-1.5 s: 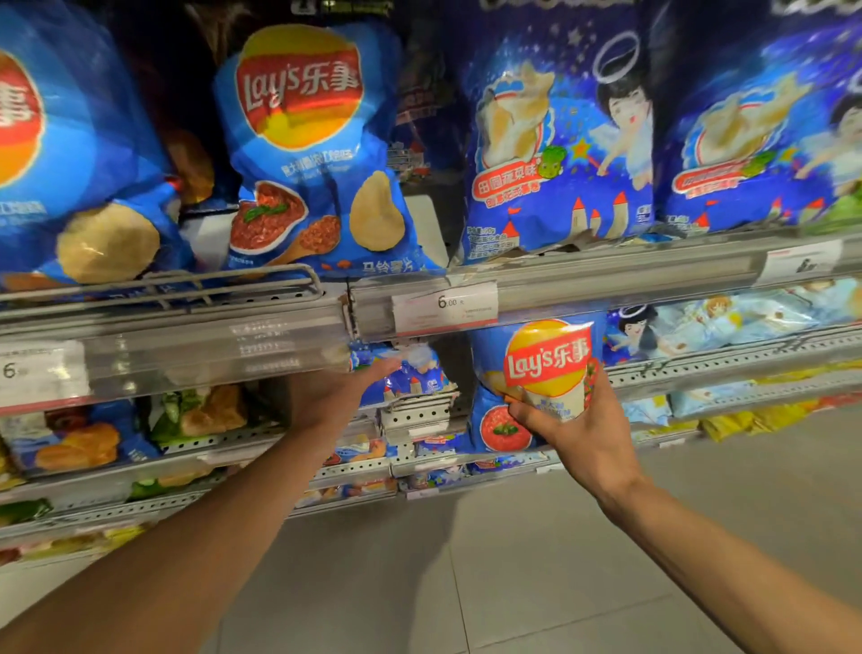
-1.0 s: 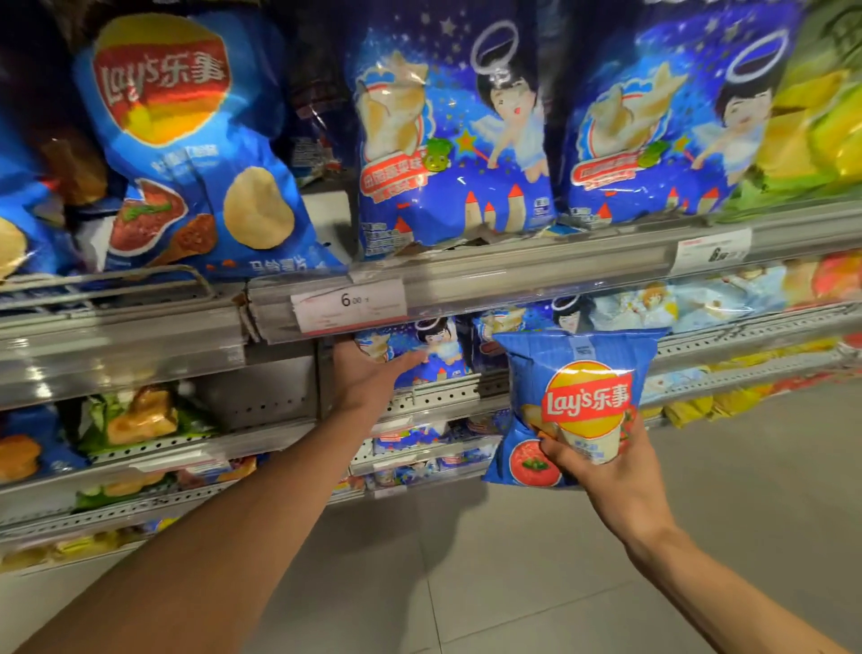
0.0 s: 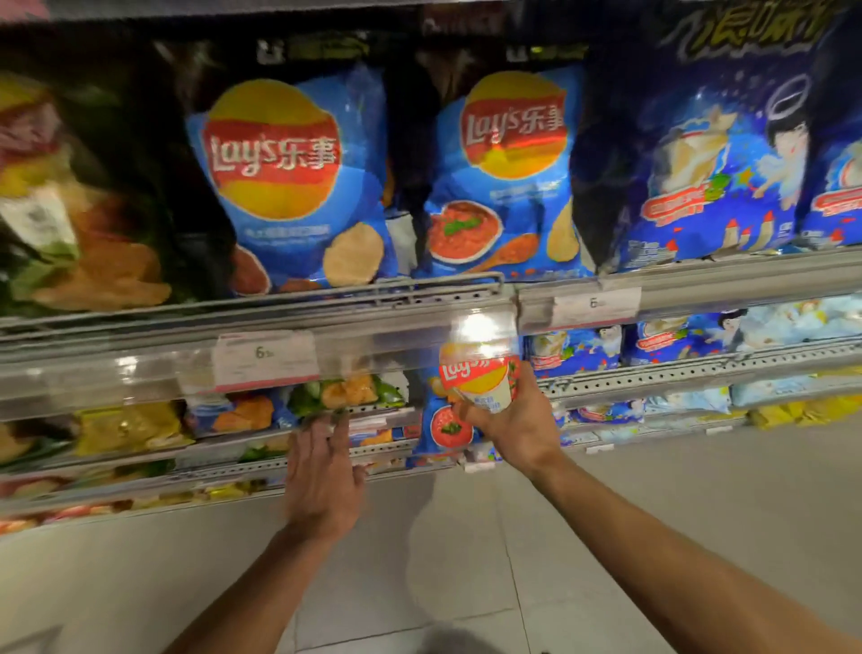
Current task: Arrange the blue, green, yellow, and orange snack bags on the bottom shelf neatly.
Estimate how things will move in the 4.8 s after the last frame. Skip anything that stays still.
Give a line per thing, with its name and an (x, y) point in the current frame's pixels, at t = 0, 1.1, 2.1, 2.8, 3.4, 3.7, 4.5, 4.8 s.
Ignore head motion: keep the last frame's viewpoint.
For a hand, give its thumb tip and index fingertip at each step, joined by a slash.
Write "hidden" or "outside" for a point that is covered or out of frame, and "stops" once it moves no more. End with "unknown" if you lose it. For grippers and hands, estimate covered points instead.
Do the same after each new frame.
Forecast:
light blue Lay's chip bag: (469, 384) (455, 372) stops
green cucumber Lay's bag: (345, 391) (345, 391) (345, 391) (345, 391) (345, 391) (345, 391) (335, 387) (379, 394)
left hand: (365, 458)/(341, 402) (341, 535)/(324, 506) (273, 181)/(372, 124) (358, 594)/(338, 593) (248, 566)/(239, 558) (201, 480)/(178, 457) (250, 398)/(220, 383) (268, 395)/(221, 393)
right hand: (452, 408)/(490, 376) (424, 480)/(450, 451) (540, 519)/(556, 505) (542, 495)/(557, 488) (421, 474)/(444, 469) (340, 435)/(371, 421) (323, 377)/(353, 367) (352, 411)/(405, 384)

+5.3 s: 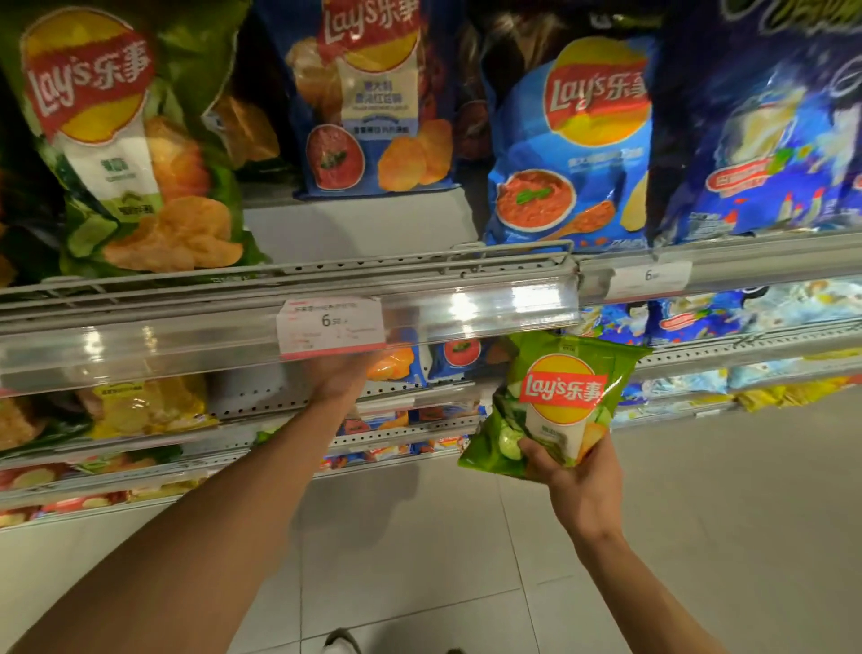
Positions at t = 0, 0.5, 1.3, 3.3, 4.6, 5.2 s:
green cucumber Lay's bag: (555, 405) (505, 415) (257, 379) (287, 386) stops
green cucumber Lay's bag: (27, 421) (27, 421) (27, 421) (25, 419) (132, 409) (140, 406)
yellow Lay's chip bag: (146, 403) (146, 403) (146, 403) (103, 409) (197, 467) outside
left hand: (378, 347)/(367, 353) (399, 373)/(366, 347) (145, 487)/(129, 442) outside/(3, 392) (137, 443)/(125, 389) outside
right hand: (521, 445)/(560, 421) (476, 463)/(511, 432) (242, 378)/(272, 373) (31, 390)/(147, 364) (155, 516)/(215, 464) outside

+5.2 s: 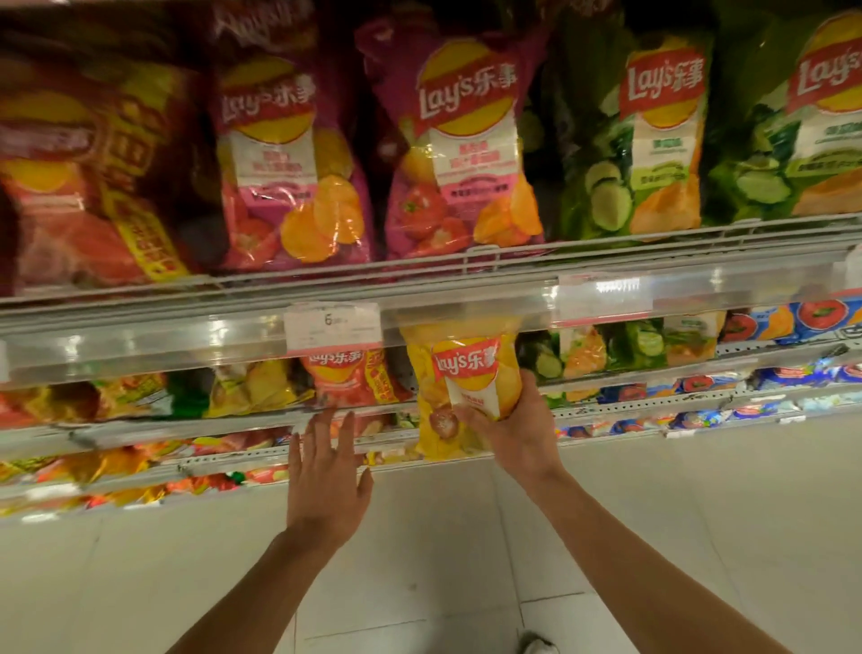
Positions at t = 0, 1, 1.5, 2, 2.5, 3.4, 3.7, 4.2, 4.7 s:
yellow Lay's chip bag: (256, 386) (256, 386) (251, 382) (251, 381) (326, 372) (356, 376) (367, 378) stops
red barbecue Lay's bag: (350, 375) (350, 375) (342, 371) (332, 364) (443, 391) (357, 429) (237, 430) (226, 367) (263, 373)
left hand: (372, 462)/(352, 408) (343, 453)/(323, 417) (259, 386)/(227, 381) (252, 375)/(237, 384) (332, 375)/(304, 358) (258, 436)/(238, 396) (151, 469)/(135, 419) stops
right hand: (452, 409)/(492, 372) (487, 388)/(514, 355) (308, 390)/(367, 337) (304, 369)/(371, 338) (404, 408)/(469, 382) (312, 480)/(387, 438) (195, 467)/(282, 419) (187, 371)/(254, 354) (234, 387)/(294, 356)

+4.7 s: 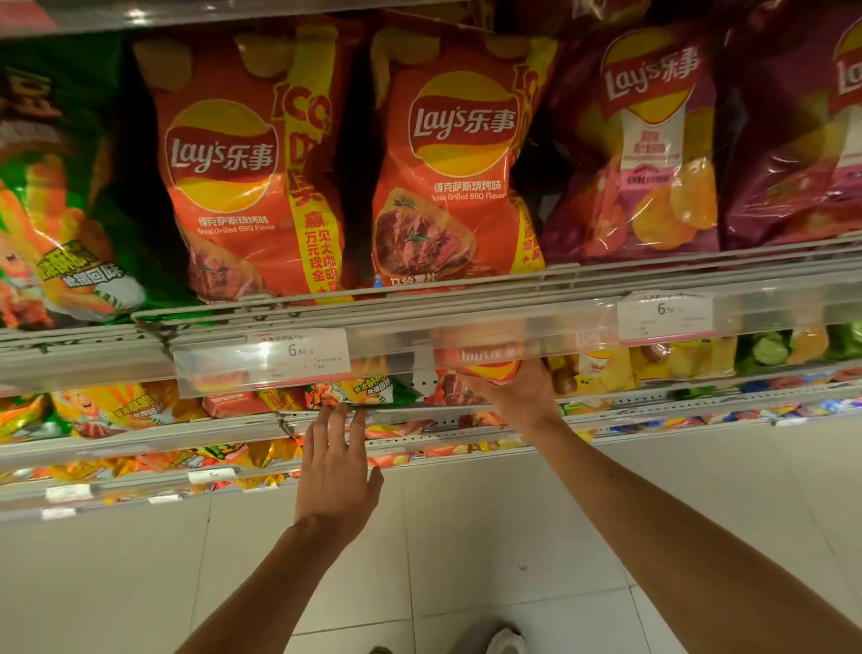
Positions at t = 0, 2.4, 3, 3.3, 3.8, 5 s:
red barbecue Lay's bag: (482, 361) (445, 379) stops
red barbecue Lay's bag: (253, 401) (376, 380) (353, 388) (360, 384) (371, 376) (371, 376)
green potato stick bag: (361, 390) (509, 417) (415, 441) (298, 454) (240, 386) (195, 394)
left hand: (384, 455)/(361, 403) (373, 378)/(359, 395) (327, 415)/(326, 407) (190, 468)/(179, 434) (173, 485)/(153, 425) outside
right hand: (458, 376)/(499, 345) (467, 469)/(515, 423) (379, 498)/(419, 456) (261, 515)/(296, 472) (215, 381)/(255, 381) (109, 435)/(163, 385)

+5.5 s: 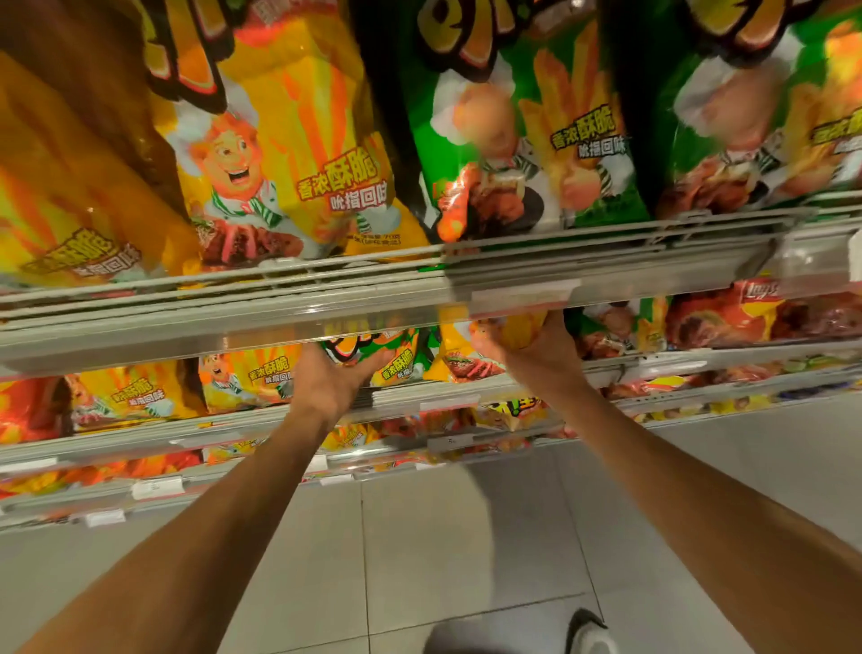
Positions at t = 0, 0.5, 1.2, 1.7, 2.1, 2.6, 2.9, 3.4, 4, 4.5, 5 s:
green potato stick bag: (380, 353) (376, 353) (477, 336) (518, 331) (511, 333) (532, 334) stops
yellow potato stick bag: (485, 344) (497, 352) (704, 380) (705, 395) (629, 447) (369, 434) (367, 354) (386, 351) (393, 352) (406, 351) (406, 351)
yellow potato stick bag: (132, 394) (132, 394) (132, 394) (132, 394) (132, 394) (132, 394) (132, 394) (132, 394) (132, 394) (132, 394) (153, 387)
left hand: (391, 354)/(353, 347) (393, 350)/(360, 354) (506, 337)/(468, 324) (559, 337)/(517, 314) (515, 373)/(469, 339) (259, 449)/(233, 399) (252, 455)/(232, 396) (266, 456)/(235, 396) (253, 465)/(230, 403) (118, 473)/(86, 431) (123, 386)/(80, 370)
right hand: (468, 336)/(517, 295) (480, 348)/(531, 314) (663, 423)/(718, 376) (674, 459)/(725, 395) (596, 521)/(657, 448) (337, 500)/(390, 426) (332, 364)/(394, 317) (355, 348)/(408, 315) (392, 377)/(436, 339) (227, 405)/(285, 354) (191, 374)/(259, 327)

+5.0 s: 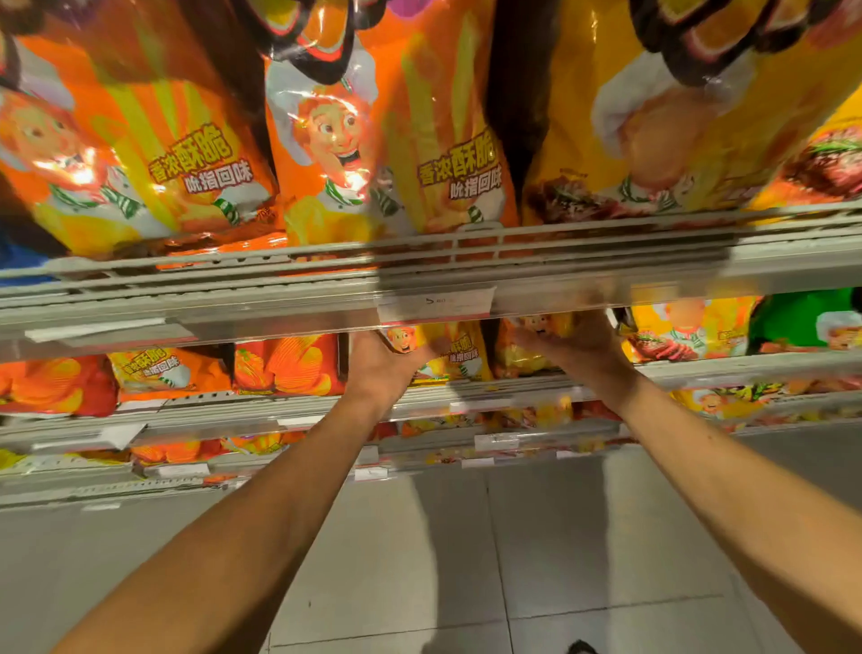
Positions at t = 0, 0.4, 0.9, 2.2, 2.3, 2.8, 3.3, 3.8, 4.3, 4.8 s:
yellow potato stick bag: (434, 351) (421, 352) (462, 345) (588, 332) stops
orange potato stick bag: (539, 344) (538, 345) (626, 358) (489, 394) (455, 382) (414, 350) (417, 350) stops
left hand: (450, 345)/(419, 326) (437, 339)/(383, 320) (482, 338)/(430, 315) (369, 445)/(357, 393) (339, 452)/(326, 391) (344, 467)/(319, 386) (340, 458)/(317, 386) (167, 414)/(104, 384) (176, 349)/(168, 343) (156, 355)/(157, 353)
right hand: (509, 337)/(543, 296) (504, 328)/(568, 291) (600, 355)/(678, 319) (459, 429)/(526, 385) (426, 399)/(493, 360) (388, 338)/(467, 302) (405, 368)/(470, 322) (246, 376)/(329, 326) (251, 349)/(335, 326) (236, 367)/(310, 323)

